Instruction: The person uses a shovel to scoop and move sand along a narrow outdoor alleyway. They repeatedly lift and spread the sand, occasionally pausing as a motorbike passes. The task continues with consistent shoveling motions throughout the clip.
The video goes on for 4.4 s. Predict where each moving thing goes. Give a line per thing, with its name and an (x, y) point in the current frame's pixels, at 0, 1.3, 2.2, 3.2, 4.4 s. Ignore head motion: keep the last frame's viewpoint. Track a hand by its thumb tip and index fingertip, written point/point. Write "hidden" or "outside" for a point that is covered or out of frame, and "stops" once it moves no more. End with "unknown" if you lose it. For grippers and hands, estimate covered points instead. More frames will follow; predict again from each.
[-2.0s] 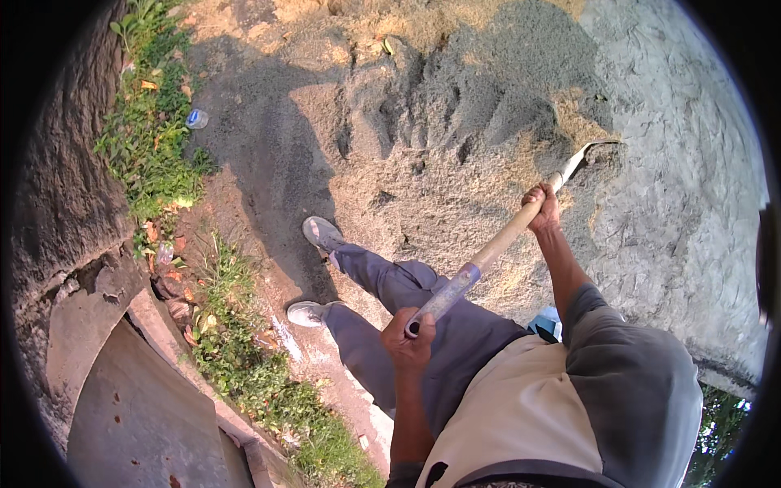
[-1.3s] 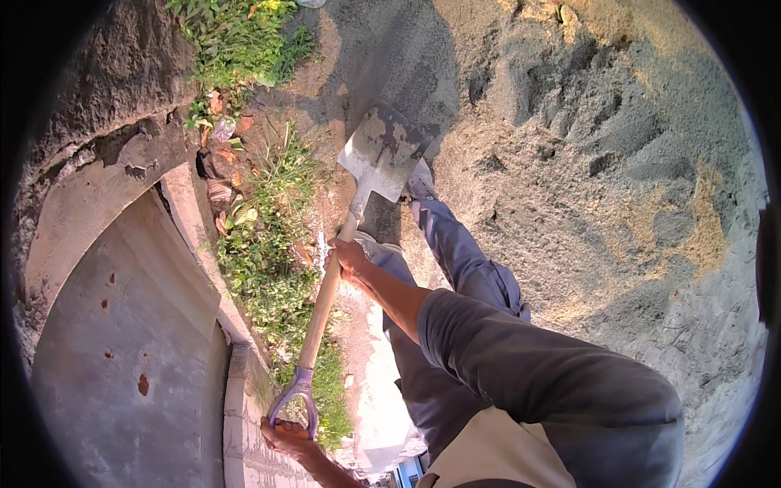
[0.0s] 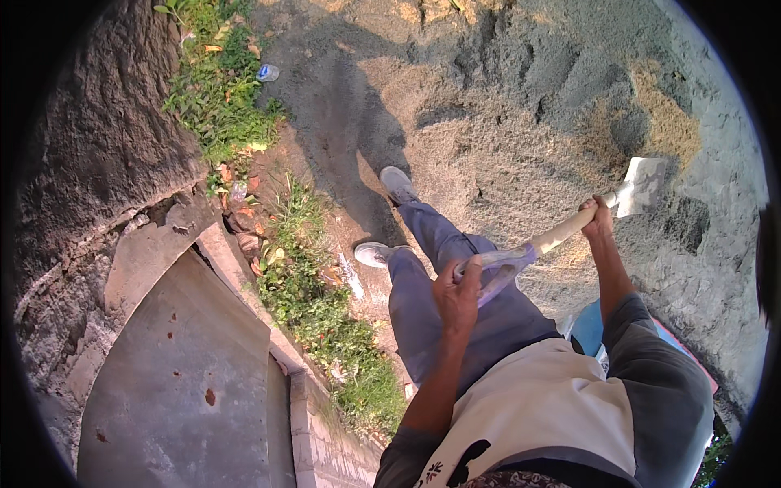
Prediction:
shovel with wooden shaft and purple D-grip: (571, 224) (404, 200) (394, 217) (385, 119) (542, 261)
left hand: (469, 266)/(470, 277) (288, 254)/(295, 264) (285, 337)/(300, 346) (272, 191)/(281, 198) (564, 195)/(534, 230)
right hand: (593, 196)/(593, 203) (423, 173)/(424, 176) (392, 197)/(394, 201) (391, 106)/(392, 109) (520, 241)/(519, 244)

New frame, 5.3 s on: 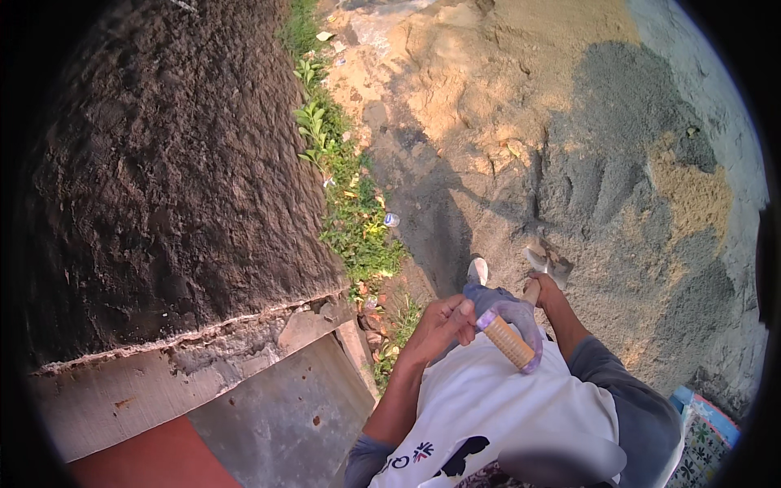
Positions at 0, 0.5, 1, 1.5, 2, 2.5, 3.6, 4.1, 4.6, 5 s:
shovel with wooden shaft and purple D-grip: (531, 293) (463, 256) (408, 216) (434, 157) (481, 162) (511, 213) (492, 168) (512, 136) (501, 194) (479, 211)
left hand: (466, 297)/(470, 317) (432, 223)/(444, 232) (390, 189)/(387, 193) (396, 119)/(393, 126) (459, 116)/(453, 126) (502, 210)/(496, 210) (490, 165)/(486, 165) (526, 125)/(523, 124) (498, 182)/(496, 183) (472, 208)/(469, 207)
right hand: (528, 272)/(528, 276) (449, 233)/(450, 246) (579, 183)/(539, 190) (546, 237)/(525, 246) (548, 287)/(530, 294) (557, 326)/(536, 324) (525, 253)/(512, 253) (502, 275)/(484, 258) (526, 316)/(508, 305) (510, 321)/(491, 317)

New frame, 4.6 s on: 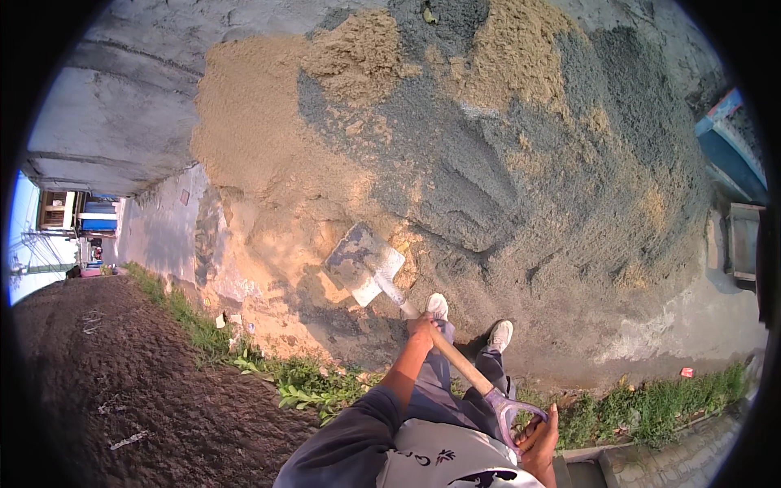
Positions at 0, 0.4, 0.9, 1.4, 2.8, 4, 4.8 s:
shovel with wooden shaft and purple D-grip: (439, 342) (446, 361) (416, 298) (427, 306) (447, 373) (440, 290) (441, 348)
left hand: (428, 310)/(428, 313) (441, 341)/(439, 344) (420, 283)/(417, 286) (426, 292)/(425, 295) (434, 350)/(433, 354) (435, 280)/(430, 285) (434, 317)/(429, 318)
right hand: (557, 407)/(537, 422) (551, 423)/(535, 436) (468, 351)/(467, 367) (522, 345)/(512, 361) (563, 424)/(548, 436) (520, 312)/(516, 323) (535, 418)/(518, 427)

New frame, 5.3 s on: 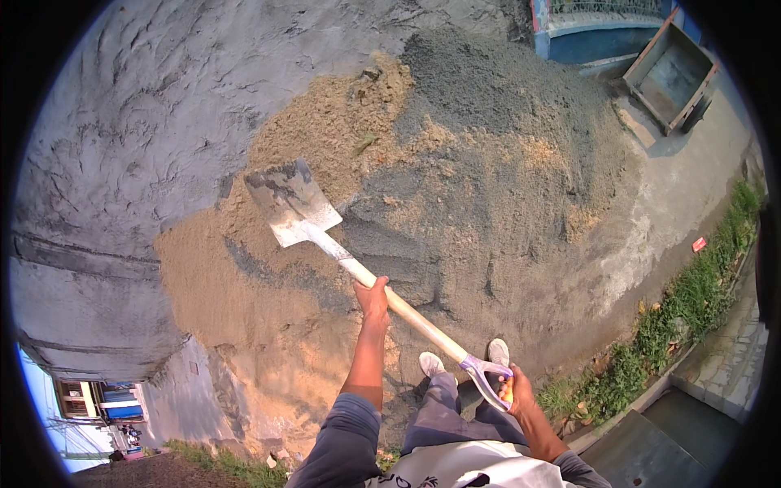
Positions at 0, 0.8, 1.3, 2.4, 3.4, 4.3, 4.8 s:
shovel with wooden shaft and purple D-grip: (390, 299) (437, 388) (399, 366) (418, 371) (435, 401) (442, 346) (441, 376)
left hand: (384, 280)/(371, 281) (446, 377)/(447, 382) (411, 359)/(409, 363) (407, 352)/(400, 353) (420, 390)/(421, 399) (440, 341)/(440, 344) (432, 372)/(432, 377)
right hand: (514, 365)/(503, 377) (491, 403)/(498, 416) (429, 353)/(434, 366) (533, 392)/(522, 406) (552, 380)/(550, 397) (511, 320)/(514, 331) (529, 359)/(529, 372)

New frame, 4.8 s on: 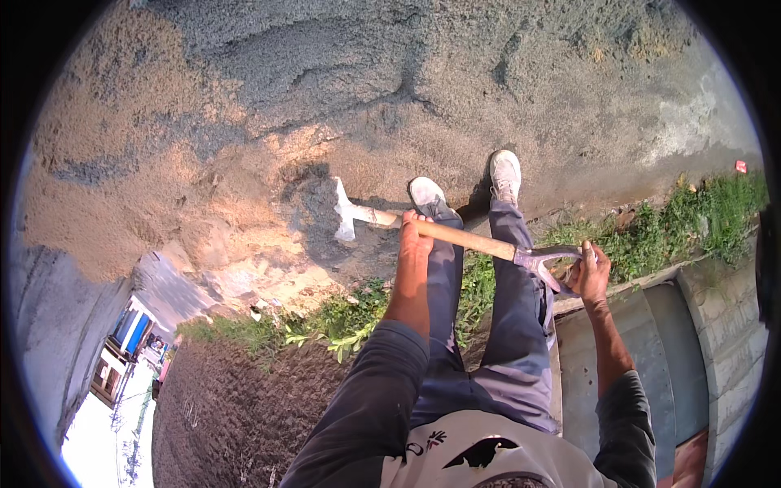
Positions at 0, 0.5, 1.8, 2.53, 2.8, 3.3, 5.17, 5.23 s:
shovel with wooden shaft and purple D-grip: (430, 229) (453, 298) (489, 275) (412, 194) (426, 207) (452, 297) (449, 239) (440, 238)
left hand: (410, 208)/(410, 216) (435, 258)/(424, 258) (477, 231)/(476, 242) (393, 175)/(394, 182) (399, 188)/(400, 196) (424, 259)/(417, 263) (456, 215)/(457, 221) (428, 214)/(428, 220)
right hand: (586, 240)/(580, 258) (598, 343)/(576, 354) (654, 346)/(640, 360) (522, 184)/(524, 198) (550, 197)/(549, 214) (599, 317)/(582, 330) (583, 269)/(581, 285) (548, 253)/(547, 267)

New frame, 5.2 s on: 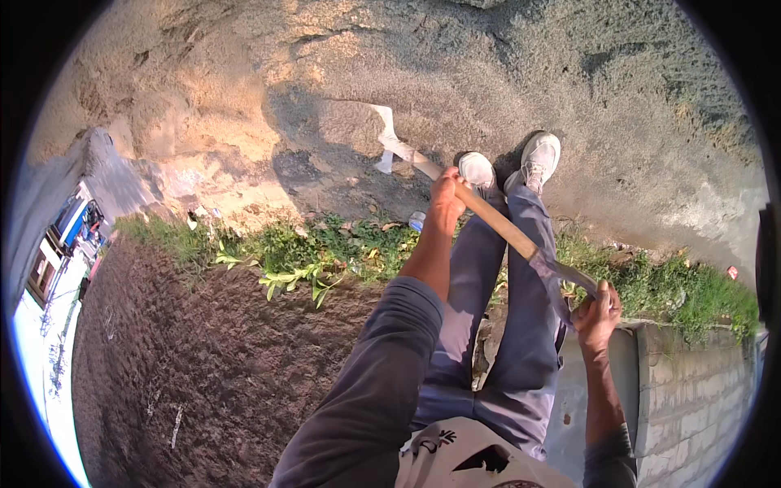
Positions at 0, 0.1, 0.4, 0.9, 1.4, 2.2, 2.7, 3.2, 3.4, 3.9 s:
shovel with wooden shaft and purple D-grip: (469, 198) (457, 193) (424, 165) (474, 242) hidden (516, 285) (541, 241) (361, 216) (348, 242) hidden
left hand: (478, 174)/(475, 181) (442, 160)/(439, 166) (403, 140)/(401, 145) (481, 218)/(464, 216) unknown
right hand: (618, 298)/(607, 313) (589, 264)/(580, 279) (558, 197)/(552, 211) (608, 331)/(592, 342) (612, 325)/(591, 325) (666, 395)/(645, 399) (668, 350)/(657, 366) (515, 230)/(504, 245) (552, 269)/(534, 285) (636, 343)/(618, 358)

